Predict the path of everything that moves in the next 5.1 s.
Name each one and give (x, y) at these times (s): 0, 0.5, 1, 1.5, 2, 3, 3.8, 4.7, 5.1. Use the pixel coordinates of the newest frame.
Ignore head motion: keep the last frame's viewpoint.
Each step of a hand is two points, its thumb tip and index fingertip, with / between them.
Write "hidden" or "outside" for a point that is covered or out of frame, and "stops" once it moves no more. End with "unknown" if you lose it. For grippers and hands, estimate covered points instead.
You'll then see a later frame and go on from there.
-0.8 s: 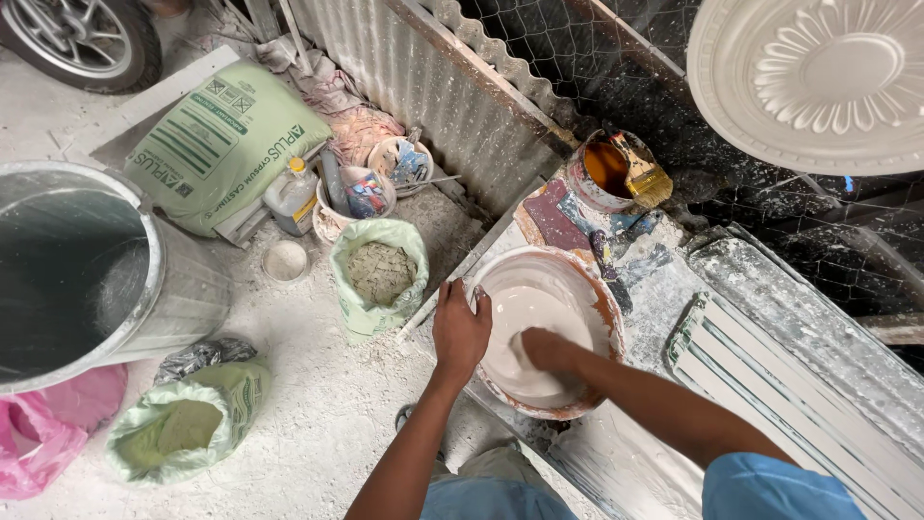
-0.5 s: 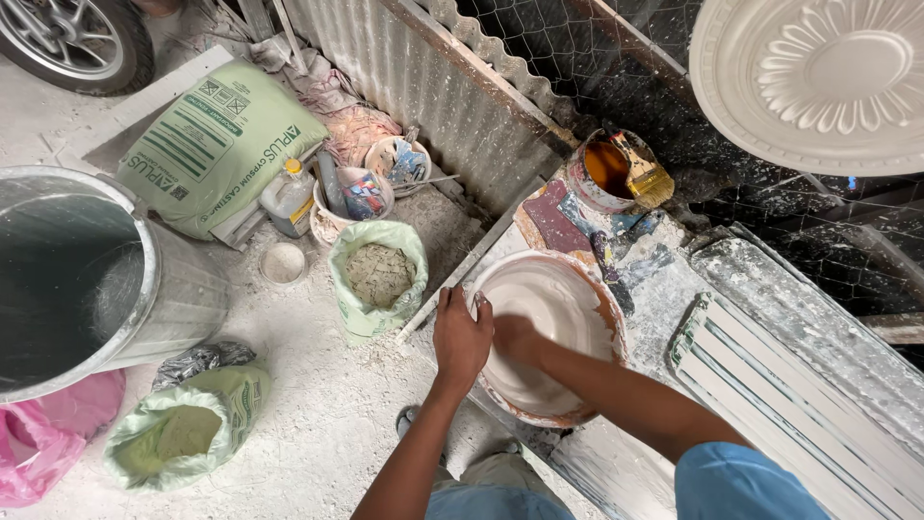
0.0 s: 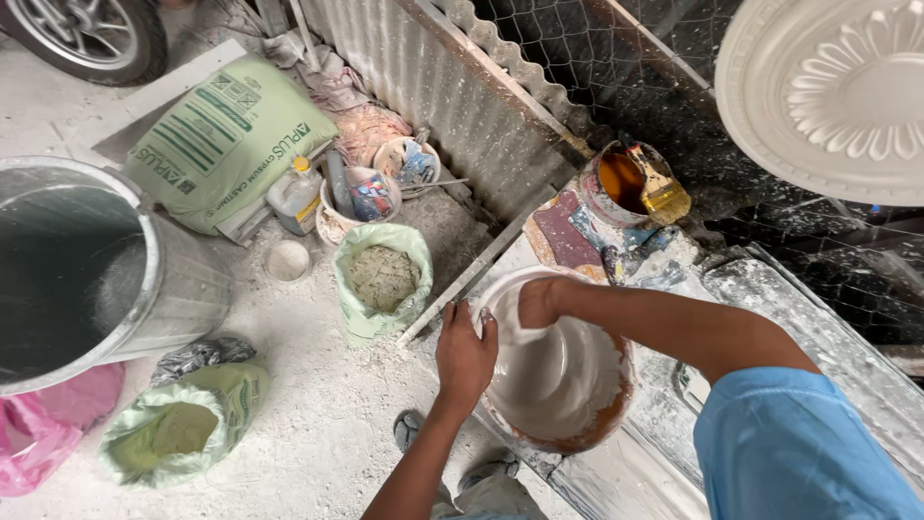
plaster-coated orange mixing bucket: (552, 360) (552, 356) (551, 353) (547, 353) (546, 354) (549, 355) (553, 360) (544, 353) (533, 349)
left hand: (490, 316)/(467, 305) (487, 312)/(470, 309) (487, 309)/(463, 298) (484, 308)/(460, 299) (483, 310)/(461, 301) (485, 313)/(463, 303) (488, 317)/(464, 307) (482, 312)/(449, 294) (477, 312)/(443, 305)
right hand: (534, 324)/(538, 328) (530, 392)/(531, 396) (523, 365)/(525, 368) (528, 357)/(531, 360) (530, 352)/(531, 356) (522, 366)/(529, 368) (527, 321)/(544, 326) (539, 317)/(538, 323) (621, 357)/(632, 353)

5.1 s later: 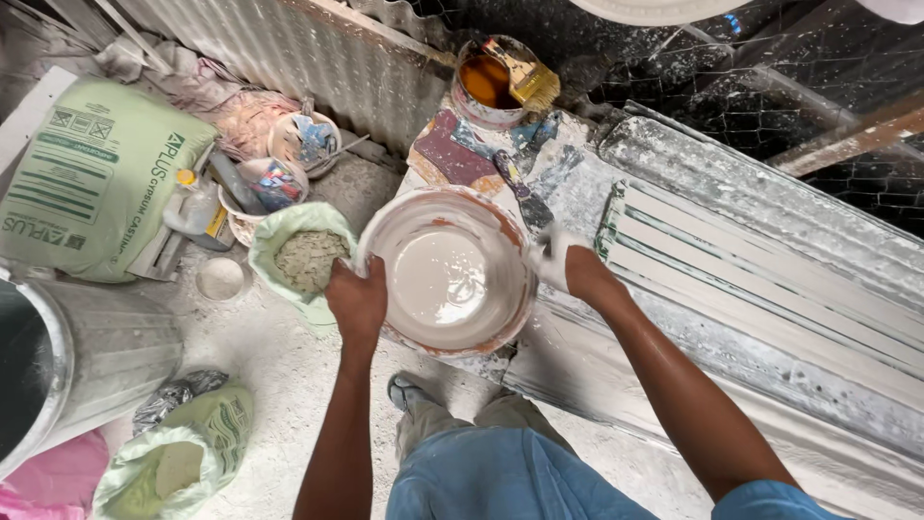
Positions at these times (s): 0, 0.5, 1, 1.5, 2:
plaster-coated orange mixing bucket: (446, 272) (438, 273) (471, 307) stops
left hand: (377, 255)/(346, 261) (382, 254)/(363, 250) (419, 309)/(400, 313) (433, 314)/(425, 316) (440, 318)/(436, 332)
right hand: (529, 249)/(540, 242) (507, 255)/(517, 259) (522, 276)/(523, 273) (516, 266)/(527, 266) (514, 271)/(524, 268)

